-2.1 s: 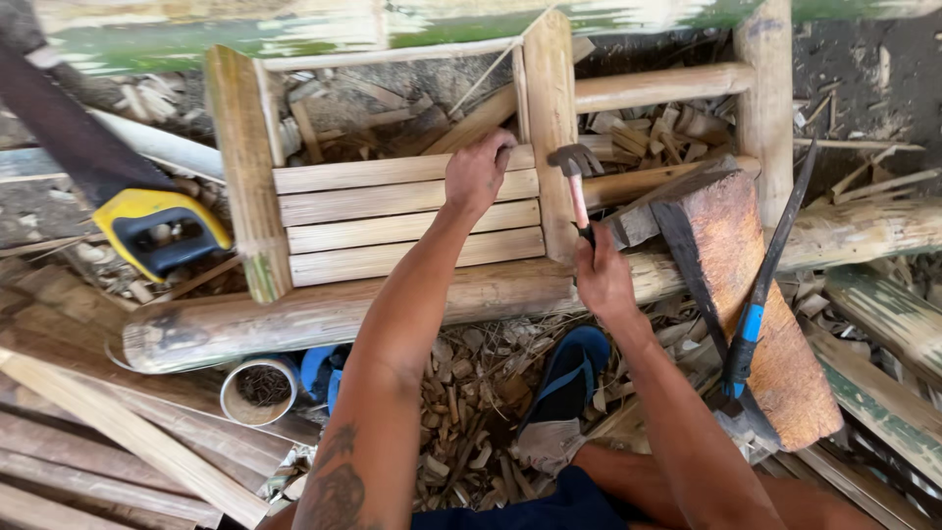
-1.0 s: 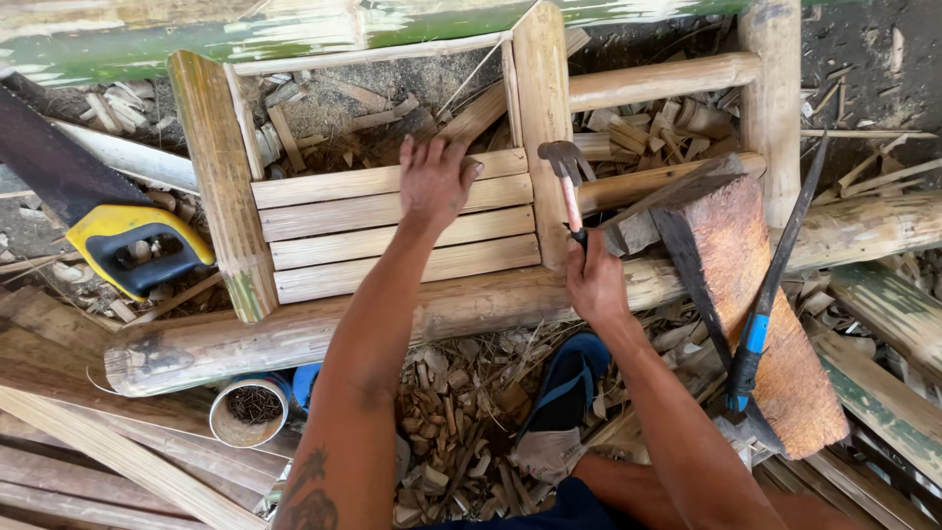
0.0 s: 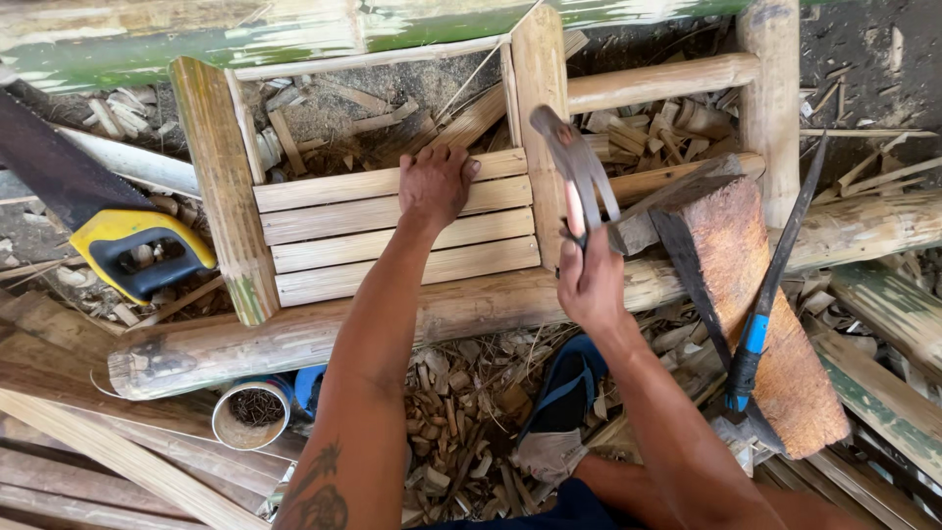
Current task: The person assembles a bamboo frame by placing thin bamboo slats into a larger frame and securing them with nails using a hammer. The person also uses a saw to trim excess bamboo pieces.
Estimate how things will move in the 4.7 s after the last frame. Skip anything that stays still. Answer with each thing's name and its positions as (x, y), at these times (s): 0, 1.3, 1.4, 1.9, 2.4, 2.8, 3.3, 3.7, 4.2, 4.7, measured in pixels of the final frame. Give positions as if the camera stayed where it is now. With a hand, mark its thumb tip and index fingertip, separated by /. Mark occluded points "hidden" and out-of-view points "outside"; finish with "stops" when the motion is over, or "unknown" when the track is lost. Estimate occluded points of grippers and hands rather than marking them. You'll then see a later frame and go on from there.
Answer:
claw hammer: (575, 206) (277, 309) (263, 318) (295, 300) (323, 254) (333, 208) (319, 212) (327, 204) (336, 206) (318, 200)
left hand: (474, 161)/(460, 164) (257, 394)/(257, 397) (266, 387)/(267, 389) (239, 401)/(241, 391) (184, 256)/(176, 249) (203, 196)/(204, 200) (208, 202)/(201, 197) (262, 195)/(257, 175) (312, 182)/(307, 173) (315, 196)/(306, 170)
right hand: (576, 238)/(578, 213) (269, 366)/(283, 354) (252, 377)/(266, 366) (270, 360)/(289, 358) (295, 310)/(304, 304) (295, 251)/(300, 251) (278, 246)/(286, 242) (289, 245)/(294, 243) (300, 235)/(305, 219) (272, 226)/(281, 219)

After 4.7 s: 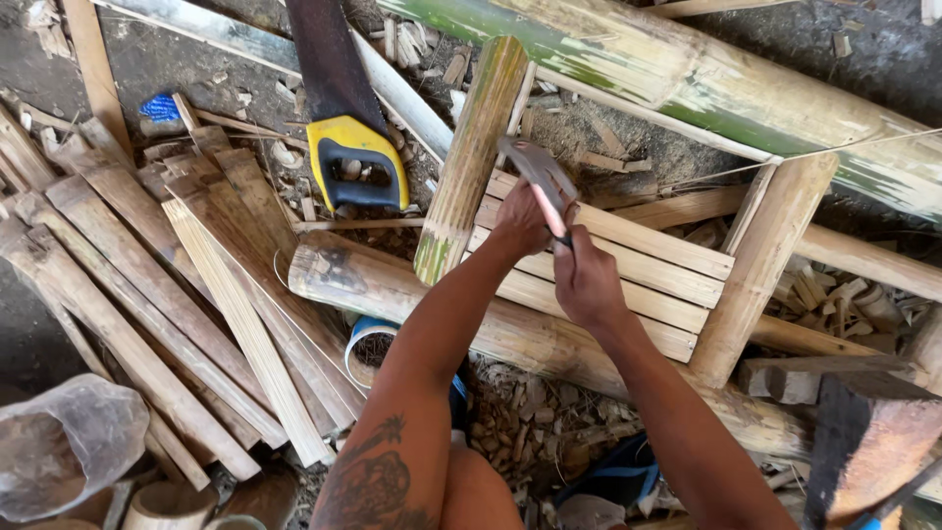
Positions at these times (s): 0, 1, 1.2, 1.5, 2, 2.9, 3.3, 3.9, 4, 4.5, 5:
claw hammer: (553, 215) (572, 292) (549, 292) (570, 308) stops
pale bamboo slat: (244, 331) (244, 331) (244, 331) (197, 312) (163, 296) (650, 227) (660, 226) (658, 222) (656, 219) (659, 215) (790, 354)
left hand: (568, 217)/(571, 190) (496, 235)/(500, 212) (412, 287)/(409, 268) (252, 326)/(228, 311) (222, 334)/(220, 331) (627, 234)/(663, 206) (638, 240)/(665, 206) (738, 276)/(745, 234) (740, 276)/(745, 234) (744, 274)/(740, 235) (881, 436)/(891, 396)
right hand: (557, 241)/(563, 237) (593, 329)/(602, 315) (531, 312)/(537, 300) (373, 355)/(369, 344) (388, 366)/(384, 354) (720, 262)/(711, 267) (724, 264)/(713, 269) (700, 277)/(693, 277) (693, 283)/(687, 281) (739, 329)/(741, 334) outside

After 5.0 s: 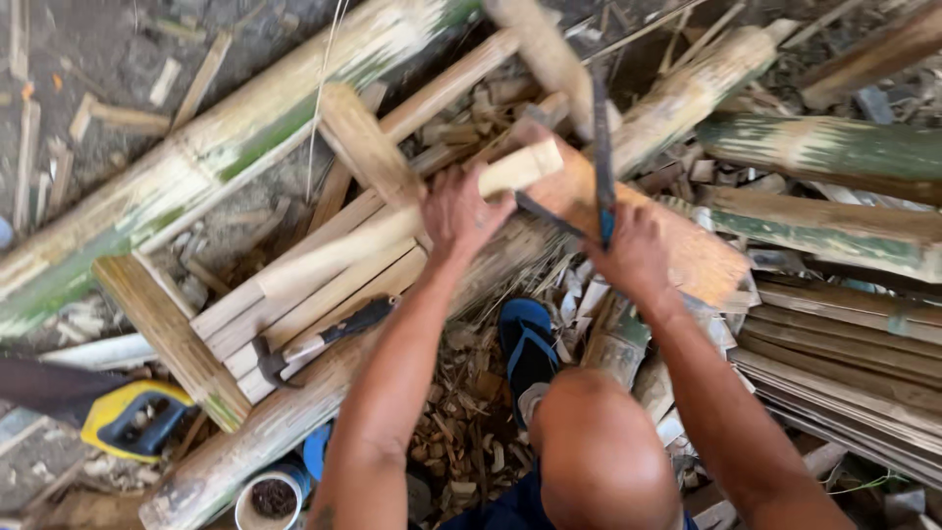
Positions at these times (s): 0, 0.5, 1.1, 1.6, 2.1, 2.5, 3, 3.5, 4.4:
machete with blue-taped handle: (603, 169) (542, 165) (530, 163) (578, 128) (609, 141) (610, 108) (575, 146) (571, 127) (585, 148)
pale bamboo slat: (409, 221) (450, 257) (452, 254) (535, 262) (536, 256) (537, 253) (533, 280) (523, 265) (443, 236)
left hand: (506, 192)/(481, 167) (556, 209)/(524, 183) (538, 216)/(507, 188) (543, 265)/(535, 259) (538, 278)/(528, 271) (534, 286)/(528, 270) (544, 300)/(540, 296) (534, 288)/(532, 291) (461, 251)/(432, 224)
right hand: (590, 244)/(616, 208) (585, 257)/(594, 224) (577, 248)/(591, 228) (603, 230)/(619, 216) (624, 216)/(636, 209) (631, 205)/(647, 197) (612, 218)/(630, 211) (606, 224)/(626, 219) (597, 248)/(625, 217)

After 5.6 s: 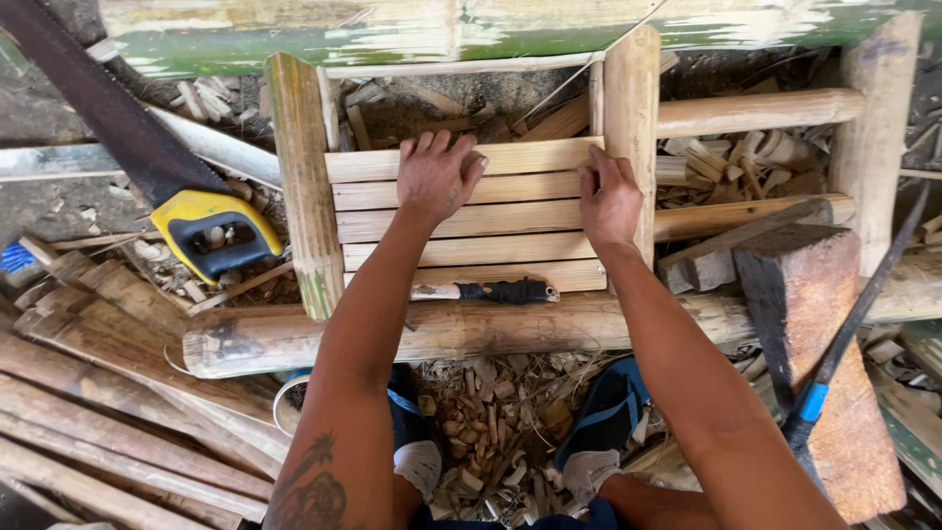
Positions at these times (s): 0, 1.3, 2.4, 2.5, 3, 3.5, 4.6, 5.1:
claw hammer: (453, 291) (379, 312) (478, 263) (542, 219) (684, 203) (684, 213) (655, 208) (404, 305)
left hand: (485, 162)/(470, 142) (302, 404)/(303, 397) (342, 250)/(343, 245) (420, 177)/(422, 178) (629, 148)/(631, 143) (637, 155)/(634, 150) (580, 160)/(613, 89) (334, 408)/(341, 395)
right hand: (586, 170)/(595, 150) (382, 358)/(393, 344) (480, 313)/(485, 316) (535, 284)/(542, 274) (698, 246)/(694, 236) (691, 241)/(691, 242) (660, 243)/(665, 246) (419, 352)/(431, 342)

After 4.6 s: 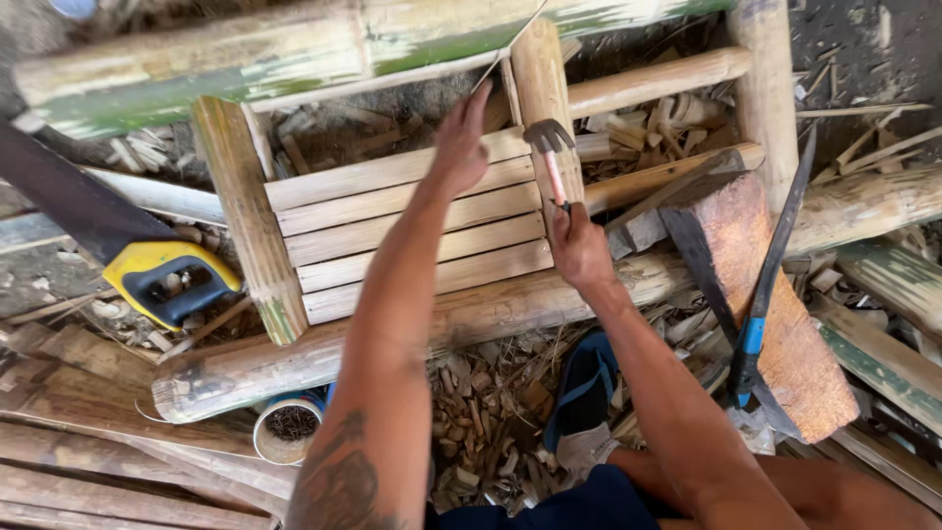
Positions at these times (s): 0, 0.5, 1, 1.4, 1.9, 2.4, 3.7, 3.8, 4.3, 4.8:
claw hammer: (556, 183) (335, 319) (324, 321) (324, 322) (326, 320) (329, 315) (296, 193) (303, 190) (305, 202) (284, 190)
left hand: (477, 148)/(489, 79) (285, 424)/(292, 411) (276, 410)/(280, 407) (264, 431)/(259, 417) (278, 424)/(281, 420) (262, 393)/(260, 386) (234, 198)/(227, 191) (232, 185)/(205, 159) (331, 231)/(302, 189) (330, 227)/(295, 183)
right hand: (555, 211)/(563, 213) (352, 351)/(364, 340) (331, 358)/(348, 347) (333, 359)/(346, 351) (328, 357)/(346, 352) (337, 353)/(349, 345) (294, 232)/(303, 229) (299, 231)/(306, 229) (305, 236)/(313, 219) (250, 219)/(258, 198)

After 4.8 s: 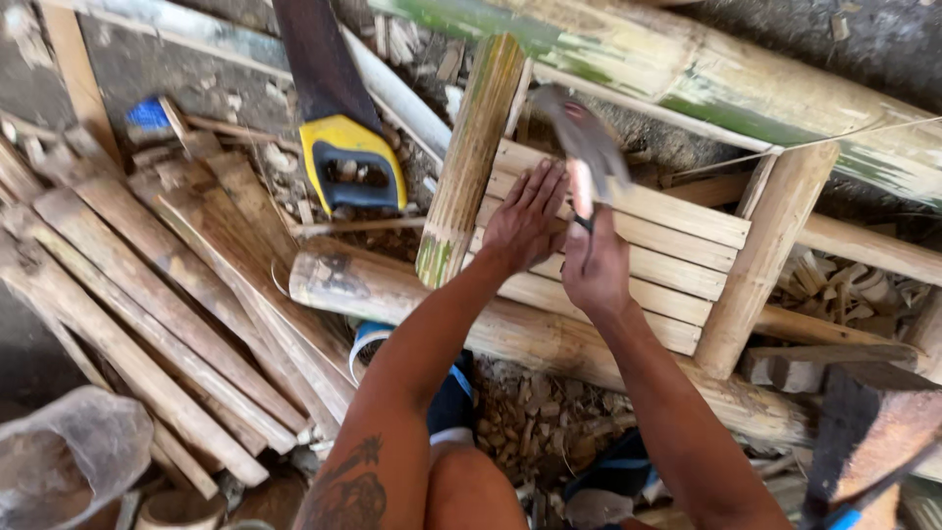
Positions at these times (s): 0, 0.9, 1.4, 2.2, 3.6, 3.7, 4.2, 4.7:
claw hammer: (581, 188) (539, 308) (575, 348) stops
pale bamboo slat: (253, 306) (253, 306) (253, 306) (314, 225) (648, 202) (645, 198) (636, 197) (642, 191)
left hand: (564, 231)/(559, 175) (493, 323)/(488, 307) (328, 398)/(330, 386) (320, 393)/(276, 356) (764, 245)/(787, 208) (771, 253)/(789, 216) (770, 262)/(758, 221) (780, 266)/(761, 215)
right hand: (572, 210)/(582, 193) (556, 343)/(563, 329) (416, 420)/(412, 408) (404, 406)/(395, 385) (731, 249)/(722, 256) (722, 252)/(715, 251) (710, 261)/(703, 265) (761, 320)/(767, 320)

